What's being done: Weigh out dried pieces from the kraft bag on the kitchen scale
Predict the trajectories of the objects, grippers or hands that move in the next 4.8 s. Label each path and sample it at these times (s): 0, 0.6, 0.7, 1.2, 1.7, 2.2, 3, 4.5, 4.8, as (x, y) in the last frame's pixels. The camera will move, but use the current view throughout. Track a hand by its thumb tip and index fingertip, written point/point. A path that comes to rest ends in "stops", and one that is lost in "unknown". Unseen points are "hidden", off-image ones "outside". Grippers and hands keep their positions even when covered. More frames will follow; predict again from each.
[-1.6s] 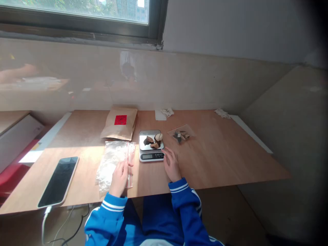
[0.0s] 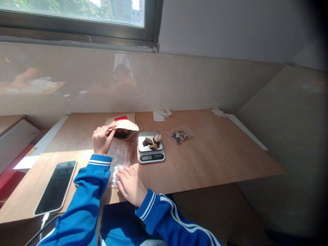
kraft paper bag with red label: (121, 124) (121, 130) (121, 131) (121, 133) (121, 134) (119, 132) (120, 133) (122, 135) (122, 135)
dark curled dried piece: hidden hidden hidden hidden hidden (139, 153) (144, 147) stops
left hand: (115, 129)/(115, 127) (116, 140)/(117, 135) (115, 141)/(116, 136) (116, 144)/(117, 140) (113, 147)/(116, 141) (111, 144)/(112, 139) (114, 146)/(115, 141) (117, 149)/(118, 143) (118, 149)/(119, 143)
right hand: (117, 183)/(114, 174) (121, 154)/(116, 152) (121, 152)/(117, 153) (119, 148)/(120, 142) (121, 158)/(120, 154) (143, 157)/(141, 150) (139, 158)/(136, 150) (127, 153)/(125, 150) (128, 152)/(126, 147)

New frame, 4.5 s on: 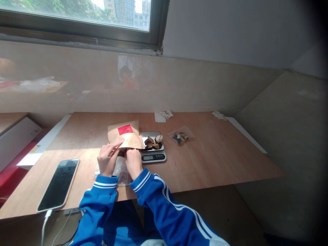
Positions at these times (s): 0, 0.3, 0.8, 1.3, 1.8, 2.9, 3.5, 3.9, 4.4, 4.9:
kraft paper bag with red label: (125, 134) (125, 134) (125, 134) (124, 128) stops
tan and brown dried piece: (156, 146) (156, 146) (156, 146) (156, 146) (156, 146) (145, 164) (129, 163) (147, 169) (174, 159) (178, 159)
pale rounded dried piece: hidden hidden hidden (150, 147) (169, 148) (160, 146) stops
left hand: (120, 148)/(121, 142) (121, 148)/(122, 143) (122, 148)/(123, 142) (120, 138)/(120, 135) (139, 144)/(142, 137) (139, 168)/(141, 163) (127, 167)/(127, 163) (142, 173)/(144, 168) (125, 168)/(128, 165) (141, 140)/(142, 138)
right hand: (129, 152)/(127, 149) (130, 151)/(128, 146) (128, 156)/(126, 156) (150, 151)/(152, 150) (164, 148)/(168, 145) (158, 147)/(160, 146) (168, 150)/(164, 149) (141, 172)/(141, 164) (170, 158)/(171, 155) (175, 158)/(175, 155)

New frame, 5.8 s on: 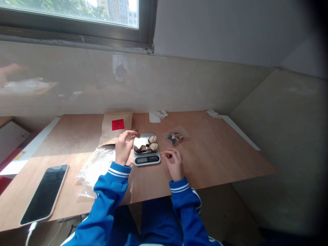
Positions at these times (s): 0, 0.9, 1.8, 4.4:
dark brown crinkled dried piece: (136, 135) (140, 178) (151, 172) (184, 158)
tan and brown dried piece: (167, 155) (141, 141) stops
left hand: (135, 136)/(137, 135) (135, 181)/(137, 179) (143, 179)/(142, 173) (109, 143)/(109, 138)
right hand: (165, 154)/(165, 153) (145, 139)/(143, 139) (154, 175)/(151, 172) (113, 141)/(109, 136)

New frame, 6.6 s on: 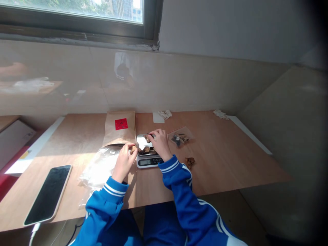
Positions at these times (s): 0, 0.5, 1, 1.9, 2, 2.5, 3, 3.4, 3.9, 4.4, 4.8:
dark brown crinkled dried piece: (190, 162) (190, 162) (190, 162) (190, 162) (190, 162) (190, 162) (185, 163) (181, 163) (178, 164) (142, 150) (146, 150)
tan and brown dried piece: (133, 149) (133, 156) (161, 174) (175, 157) stops
dark curled dried piece: (144, 150) (144, 150) (144, 150) (143, 150) (142, 150) (160, 174) (187, 149) (183, 155) (181, 153) stops
left hand: (137, 150)/(135, 146) (133, 164)/(132, 158) (158, 186)/(158, 172) (143, 152)/(138, 145) (141, 152)/(137, 147) (157, 181)/(153, 169) (144, 176)/(144, 168) (126, 170)/(129, 166) (130, 172)/(133, 169) (127, 175)/(131, 173) (126, 175)/(131, 172)
right hand: (149, 136)/(149, 136) (166, 148)/(160, 146) (158, 178)/(158, 170) (184, 167)/(178, 160) (185, 169)/(179, 161) (159, 180)/(158, 168) (186, 151)/(185, 149) (183, 159)/(184, 152) (177, 167)/(178, 158) (146, 153)/(141, 152) (153, 162)/(147, 154)

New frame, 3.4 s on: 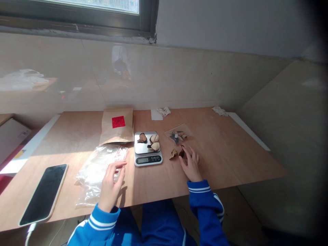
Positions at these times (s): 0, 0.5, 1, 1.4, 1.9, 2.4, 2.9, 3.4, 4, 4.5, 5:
dark brown crinkled dried piece: (180, 161) (176, 162) (140, 148) (144, 148) stops
left hand: (123, 169)/(126, 165) (126, 171)/(130, 168) (124, 174)/(128, 172) (123, 174)/(128, 171) (113, 175)/(113, 171) (113, 161)/(113, 156) (111, 137)/(111, 132) (108, 140)/(106, 134) (110, 142)/(108, 136) stops
right hand: (181, 156)/(182, 149) (175, 165)/(176, 155) (143, 152)/(139, 150) (151, 160)/(145, 152) (160, 186)/(152, 185) (160, 185)/(152, 185) (121, 172)/(114, 160) (114, 141)/(113, 133) (117, 143)/(115, 133) (121, 147)/(117, 142) (121, 147)/(117, 142)

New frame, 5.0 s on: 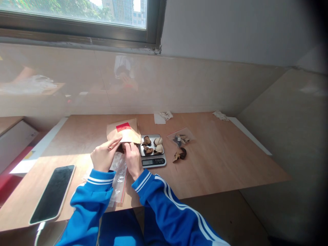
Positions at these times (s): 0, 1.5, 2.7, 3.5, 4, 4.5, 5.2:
stack of clear zip bags: (116, 178) (116, 178) (116, 178) (116, 178) (116, 178) (103, 178) (107, 180)
dark brown crinkled dried piece: (148, 150) hidden (188, 162) (192, 160) stops
light tan dried piece: hidden hidden (137, 154) (147, 145) (149, 149) stops
left hand: (119, 143)/(117, 138) (129, 148)/(130, 144) (138, 159)/(138, 150) (147, 151)/(149, 145) (131, 164)/(132, 158) (113, 176)/(112, 168) (128, 176)/(126, 169)
right hand: (126, 149)/(123, 144) (148, 147)/(145, 145) (187, 165)/(189, 158) (191, 165)/(190, 157) (191, 165)/(190, 157) (191, 165)/(190, 157) (192, 165)/(192, 156)

